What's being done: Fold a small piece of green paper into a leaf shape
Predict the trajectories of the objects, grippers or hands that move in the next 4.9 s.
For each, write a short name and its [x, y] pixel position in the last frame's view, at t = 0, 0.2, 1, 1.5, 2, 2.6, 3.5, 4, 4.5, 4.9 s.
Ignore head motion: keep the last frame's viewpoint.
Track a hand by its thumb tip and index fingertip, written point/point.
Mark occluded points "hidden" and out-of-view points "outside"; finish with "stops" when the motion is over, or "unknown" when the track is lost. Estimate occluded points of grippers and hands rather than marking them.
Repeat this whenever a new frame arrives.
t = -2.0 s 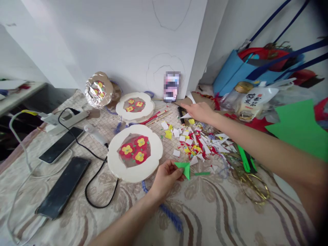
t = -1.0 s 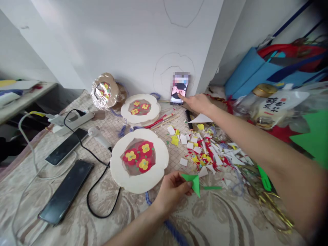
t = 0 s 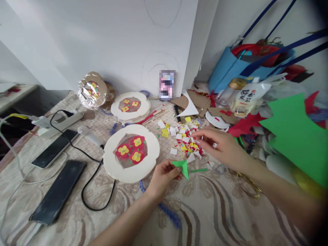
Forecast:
small folded green paper: [182, 167] [186, 170] [189, 173] [186, 172] [186, 172] [188, 172] [187, 175] [185, 175] [189, 178] [188, 174]
left hand: [183, 168]/[180, 169] [186, 171]/[183, 172] [190, 175]/[186, 175] [192, 176]/[190, 178] [186, 169]/[188, 175] [189, 172]/[188, 175] [190, 173]/[189, 179] [191, 175]/[188, 179] [189, 171]/[188, 181] [194, 178]/[190, 181]
right hand: [198, 142]/[191, 139] [207, 169]/[198, 158] [194, 174]/[193, 167] [195, 175]/[192, 173] [196, 177]/[186, 172] [198, 171]/[191, 168] [192, 174]/[191, 176] [192, 175]/[192, 178] [192, 176]/[194, 180] [193, 174]/[195, 179]

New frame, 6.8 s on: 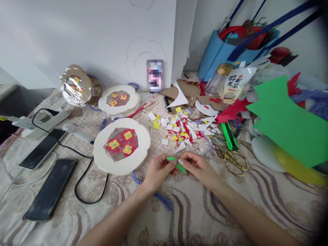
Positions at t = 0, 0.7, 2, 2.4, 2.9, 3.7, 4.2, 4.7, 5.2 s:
left hand: [179, 161]/[177, 165] [177, 159]/[175, 163] [180, 164]/[179, 166] [180, 162]/[178, 164] [180, 163]/[178, 165] [178, 161]/[175, 163] [178, 161]/[174, 163] [176, 158]/[173, 160] [175, 157]/[174, 158]
right hand: [180, 160]/[183, 167] [186, 159]/[182, 160] [182, 162]/[182, 161] [183, 164]/[182, 165] [182, 165]/[182, 165] [181, 163]/[180, 161] [182, 164]/[181, 163] [181, 166]/[182, 166] [183, 166]/[183, 166]

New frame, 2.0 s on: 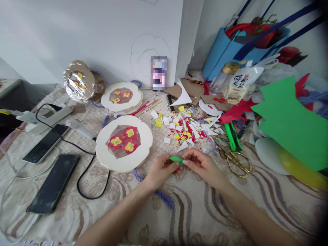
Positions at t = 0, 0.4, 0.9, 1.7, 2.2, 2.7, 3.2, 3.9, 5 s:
left hand: [183, 163]/[181, 165] [182, 161]/[180, 163] [183, 162]/[180, 164] [181, 160]/[177, 162] [181, 160]/[177, 162] [178, 156]/[175, 159] [177, 156]/[176, 157] [180, 159]/[176, 154] [181, 161]/[178, 161]

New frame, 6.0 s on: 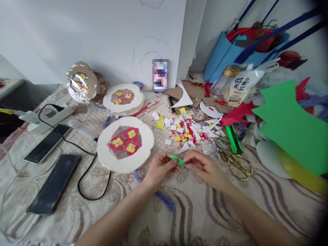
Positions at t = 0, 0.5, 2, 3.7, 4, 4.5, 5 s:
small folded green paper: [178, 161] [173, 155] [175, 156] [176, 157] [177, 158] stops
left hand: [180, 160]/[176, 160] [173, 154]/[171, 156] [175, 155]/[173, 156] [176, 155]/[172, 157] [176, 156]/[173, 158] [180, 159]/[177, 160] [175, 154]/[176, 157]
right hand: [188, 165]/[185, 164] [172, 90]/[165, 87] [198, 153]/[190, 151] unknown

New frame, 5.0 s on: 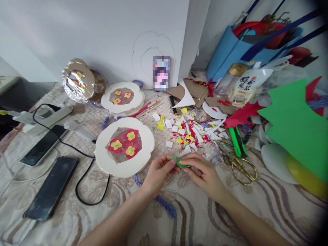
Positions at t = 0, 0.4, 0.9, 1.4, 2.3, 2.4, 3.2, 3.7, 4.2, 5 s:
small folded green paper: [181, 163] [182, 160] [182, 163] [183, 166] [184, 169] [184, 169] [185, 171] stops
left hand: [177, 159]/[178, 162] [174, 157]/[179, 158] [176, 158]/[177, 162] [180, 163]/[177, 163] [182, 165]/[180, 165] [183, 167]/[180, 165] [182, 165]/[179, 169] [182, 165]/[181, 169] [184, 166]/[181, 170] [185, 167]/[181, 171]
right hand: [187, 168]/[180, 164] [189, 165]/[183, 160] [187, 168]/[181, 163] [186, 170]/[181, 166] [189, 164]/[186, 166] [186, 165]/[185, 168] [184, 166]/[186, 169] stops

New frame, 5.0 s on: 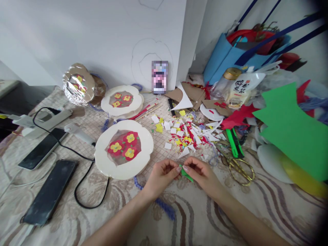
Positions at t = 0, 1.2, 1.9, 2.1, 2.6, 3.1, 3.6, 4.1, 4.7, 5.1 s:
small folded green paper: [186, 174] [186, 174] [183, 170] [182, 169] [182, 166] [179, 162] [184, 171] [183, 171] [185, 168] [186, 165]
left hand: [184, 168]/[180, 172] [186, 174]/[181, 172] [184, 171]/[179, 171] [184, 170]/[180, 171] [182, 167]/[179, 168] [178, 164]/[176, 165] [186, 172]/[179, 171] [184, 170]/[179, 169] [188, 167]/[183, 164] [187, 165]/[182, 162]
right hand: [183, 166]/[186, 171] [184, 166]/[185, 171] [183, 168]/[185, 170] [183, 167]/[185, 171] [189, 161]/[189, 166] [187, 165]/[184, 163] [185, 168]/[184, 162] [184, 168]/[183, 163] [187, 164]/[186, 158] [190, 161]/[186, 158]

